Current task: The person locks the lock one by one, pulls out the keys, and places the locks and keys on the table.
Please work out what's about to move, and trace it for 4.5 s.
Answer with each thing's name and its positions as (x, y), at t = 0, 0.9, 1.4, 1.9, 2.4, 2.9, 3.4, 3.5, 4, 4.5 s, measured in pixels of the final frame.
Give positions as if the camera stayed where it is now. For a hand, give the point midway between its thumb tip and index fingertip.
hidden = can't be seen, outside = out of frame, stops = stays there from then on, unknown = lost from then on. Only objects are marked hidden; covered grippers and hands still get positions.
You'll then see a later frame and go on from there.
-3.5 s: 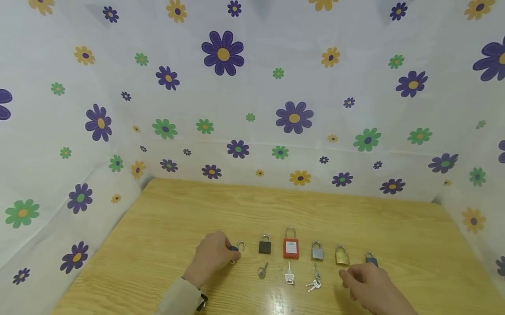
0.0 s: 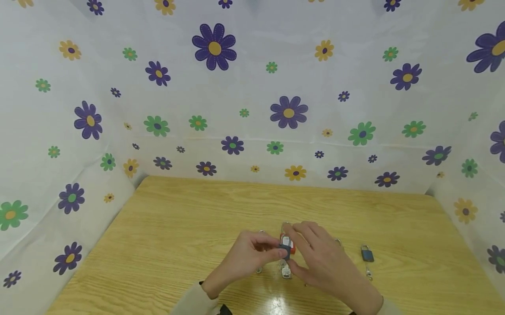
small blue padlock: (285, 250) (285, 252) (284, 254) (281, 246) (277, 239) (277, 239) (273, 235) (269, 234) (239, 233) (221, 235)
small dark key on a ring: (284, 263) (283, 267) (283, 267) (281, 261) (280, 254) (279, 255) (274, 263) (273, 263) (260, 268) hidden
left hand: (276, 245) (276, 247) (276, 248) (272, 241) (269, 235) (269, 235) (264, 231) (261, 230) (234, 227) (218, 228)
right hand: (275, 239) (274, 243) (276, 246) (275, 238) (268, 252) (269, 249) (263, 259) (263, 260) (256, 267) (240, 259)

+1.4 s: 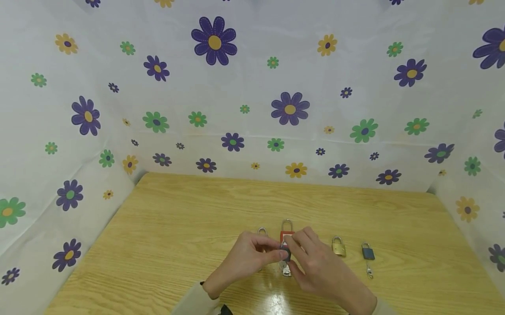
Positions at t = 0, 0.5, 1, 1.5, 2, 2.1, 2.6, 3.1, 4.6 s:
small blue padlock: (285, 252) (282, 245) (278, 237) (277, 238) (273, 234) (270, 232) (239, 231) (221, 232) (235, 235)
small dark key on a ring: (283, 265) (282, 259) (280, 252) (279, 254) (274, 261) (273, 261) (260, 265) hidden (235, 262)
left hand: (277, 246) (273, 239) (269, 234) (269, 233) (265, 229) (262, 228) (235, 225) (217, 226) (230, 230)
right hand: (276, 244) (275, 237) (269, 250) (269, 247) (264, 257) (263, 258) (257, 265) (240, 257) (329, 241)

